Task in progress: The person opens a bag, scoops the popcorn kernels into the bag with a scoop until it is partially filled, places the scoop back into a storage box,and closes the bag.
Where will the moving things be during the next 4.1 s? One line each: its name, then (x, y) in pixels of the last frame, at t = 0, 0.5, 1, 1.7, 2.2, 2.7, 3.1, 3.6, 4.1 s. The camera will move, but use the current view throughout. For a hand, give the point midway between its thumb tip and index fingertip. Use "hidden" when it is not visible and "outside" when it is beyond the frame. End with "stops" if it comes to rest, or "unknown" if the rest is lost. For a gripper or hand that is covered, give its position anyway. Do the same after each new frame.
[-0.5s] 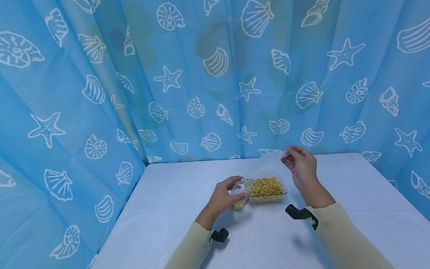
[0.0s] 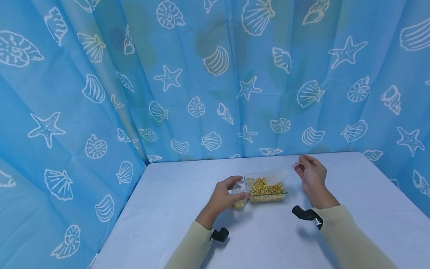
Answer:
translucent plastic scoop: (276, 175) (273, 174) (268, 177) (265, 181) (266, 182) (267, 181) stops
right hand: (302, 153) (297, 154) (286, 158) (279, 163) (280, 166) (285, 166) (289, 169) (291, 169) (293, 165)

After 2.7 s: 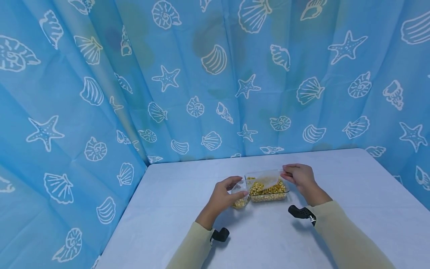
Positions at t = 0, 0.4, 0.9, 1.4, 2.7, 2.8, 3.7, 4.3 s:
translucent plastic scoop: (268, 180) (269, 180) (268, 180) (269, 178) (265, 177) (263, 176) (258, 177) (255, 178)
right hand: (285, 164) (290, 168) (292, 168) (294, 163) (287, 159) (286, 159) (280, 159) (275, 157)

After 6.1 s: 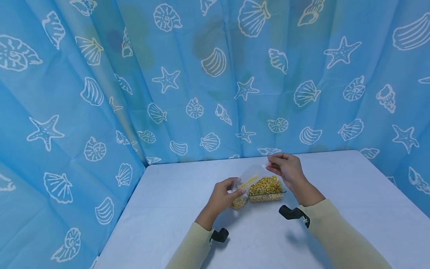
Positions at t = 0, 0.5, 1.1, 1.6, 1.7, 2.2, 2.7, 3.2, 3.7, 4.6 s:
translucent plastic scoop: (252, 177) (250, 176) (249, 175) (262, 164) (266, 165) (273, 172) (280, 174) (279, 174) (274, 179) (271, 183)
right hand: (270, 156) (268, 155) (260, 153) (281, 146) (286, 146) (295, 148) (298, 147) (291, 151) (289, 157) (287, 166)

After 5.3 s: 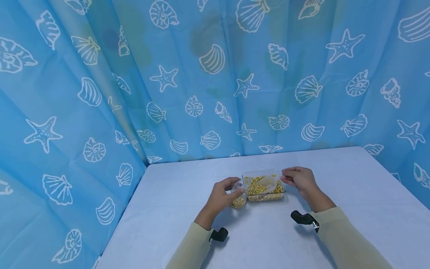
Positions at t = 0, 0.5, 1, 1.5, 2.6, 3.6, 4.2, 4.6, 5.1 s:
translucent plastic scoop: (268, 182) (268, 182) (266, 181) (266, 178) (261, 175) (252, 176) stops
right hand: (284, 168) (287, 170) (290, 172) (291, 167) (284, 159) (273, 158) (270, 157) stops

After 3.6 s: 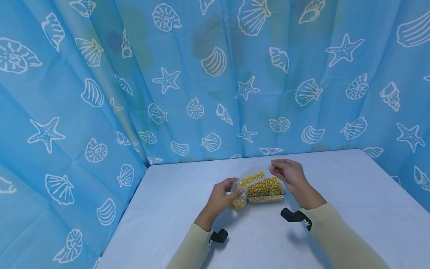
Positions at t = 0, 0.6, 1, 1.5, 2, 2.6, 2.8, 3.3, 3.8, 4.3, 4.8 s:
translucent plastic scoop: (253, 178) (251, 178) (250, 178) (250, 178) (250, 177) (248, 176) (248, 176) (246, 172) (253, 168) (269, 167) (272, 173)
right hand: (273, 159) (271, 159) (270, 158) (269, 158) (268, 158) (267, 157) (266, 156) (265, 150) (273, 148) (292, 147) (293, 154)

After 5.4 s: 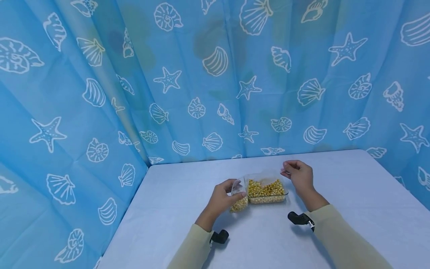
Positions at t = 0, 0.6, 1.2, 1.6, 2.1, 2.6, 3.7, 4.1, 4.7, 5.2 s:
translucent plastic scoop: (269, 179) (265, 183) (266, 183) (267, 182) (268, 181) (271, 179) (275, 175) (273, 170) (263, 168) (257, 171)
right hand: (285, 162) (282, 169) (283, 169) (288, 171) (291, 172) (293, 166) (295, 159) (293, 154) (283, 151) (276, 152)

